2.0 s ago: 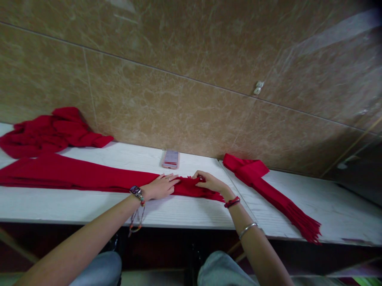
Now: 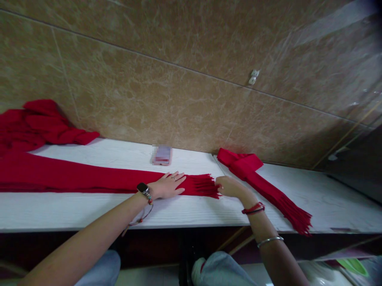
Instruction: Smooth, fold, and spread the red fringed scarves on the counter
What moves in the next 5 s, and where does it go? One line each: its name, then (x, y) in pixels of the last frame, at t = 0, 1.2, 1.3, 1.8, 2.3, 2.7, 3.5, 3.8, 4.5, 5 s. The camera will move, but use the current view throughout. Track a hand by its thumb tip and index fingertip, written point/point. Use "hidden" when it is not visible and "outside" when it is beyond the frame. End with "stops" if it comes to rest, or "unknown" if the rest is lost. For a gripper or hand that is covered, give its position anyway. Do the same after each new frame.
right hand: (221, 187)/(217, 191) (208, 178)/(203, 179) (217, 178)/(213, 180) (206, 188)/(203, 191) (201, 187)/(195, 188) (222, 185)/(220, 189) (213, 185)/(207, 185) (213, 193)/(209, 195) (216, 195)/(212, 200) (206, 189)/(198, 185)

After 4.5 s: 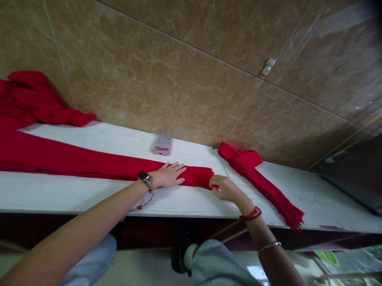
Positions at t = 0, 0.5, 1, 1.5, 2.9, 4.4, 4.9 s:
right hand: (215, 187)/(211, 192) (206, 182)/(198, 177) (224, 183)/(218, 181) (229, 185)/(222, 184) (213, 168)/(209, 165) (201, 176)/(200, 161) (167, 180)/(168, 166)

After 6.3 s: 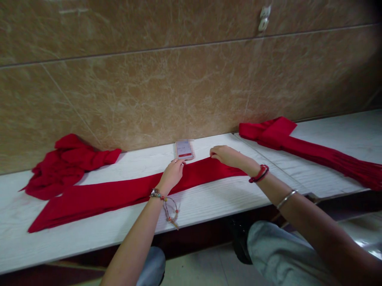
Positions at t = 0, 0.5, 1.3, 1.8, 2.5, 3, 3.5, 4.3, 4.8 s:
left hand: (182, 165)/(186, 165) (180, 167)/(185, 166) (179, 168)/(185, 165) (196, 178)/(198, 168) stops
right hand: (212, 156)/(211, 159) (210, 159)/(208, 161) (209, 159)/(206, 161) (207, 175)/(201, 168) (220, 170)/(210, 164) (240, 165)/(231, 165) (255, 160)/(251, 163) (228, 154)/(220, 153) (240, 148)/(237, 152)

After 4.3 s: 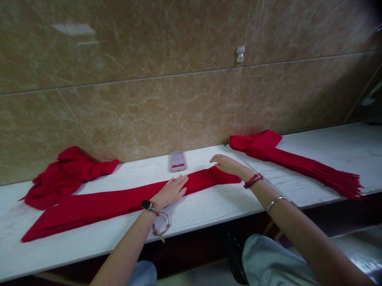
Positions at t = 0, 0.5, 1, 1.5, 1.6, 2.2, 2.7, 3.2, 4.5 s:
long red fringed scarf: (140, 196) (140, 196) (141, 196) (142, 197) (143, 198) (141, 198) (154, 193) (162, 189) (165, 189)
left hand: (186, 189)/(189, 179) (186, 189)/(189, 179) (186, 189)/(189, 179) (187, 189)/(190, 180) (187, 189)/(190, 180) (174, 192)/(176, 181) (169, 200)/(172, 186) (177, 194)/(185, 188) (174, 193)/(180, 191)
right hand: (218, 165)/(211, 164) (229, 160)/(227, 163) (227, 164)/(226, 167) (216, 171)/(214, 174) (223, 169)/(221, 172) (194, 193)/(190, 179) (216, 189)/(211, 174) (210, 188)/(201, 180) (216, 182)/(210, 181)

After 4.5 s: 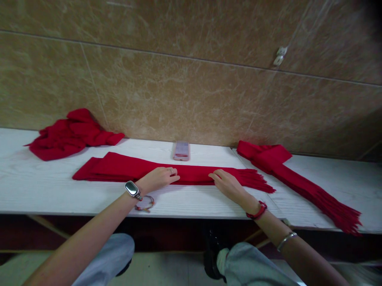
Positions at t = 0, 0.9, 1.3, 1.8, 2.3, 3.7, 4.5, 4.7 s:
left hand: (172, 179)/(178, 178) (167, 175)/(180, 175) (165, 178)/(181, 177) (152, 176)/(167, 174) (182, 180)/(183, 170) (183, 181)/(182, 169) (109, 171)/(112, 164) unknown
right hand: (215, 180)/(209, 177) (219, 183)/(210, 180) (219, 185)/(209, 181) (217, 185)/(208, 182) (189, 177)/(188, 168) (216, 165)/(214, 158) (173, 180)/(171, 170) (176, 182)/(173, 172)

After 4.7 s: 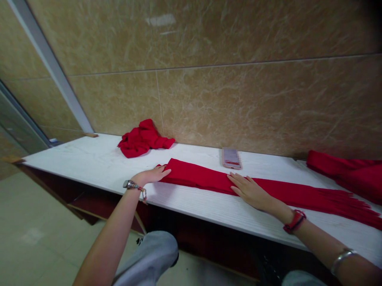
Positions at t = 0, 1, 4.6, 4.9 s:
long red fringed scarf: (222, 182) (230, 184) (210, 182) (208, 180)
right hand: (232, 188)/(226, 177) (250, 193)/(242, 180) (255, 193)/(242, 189) (225, 192)/(216, 181)

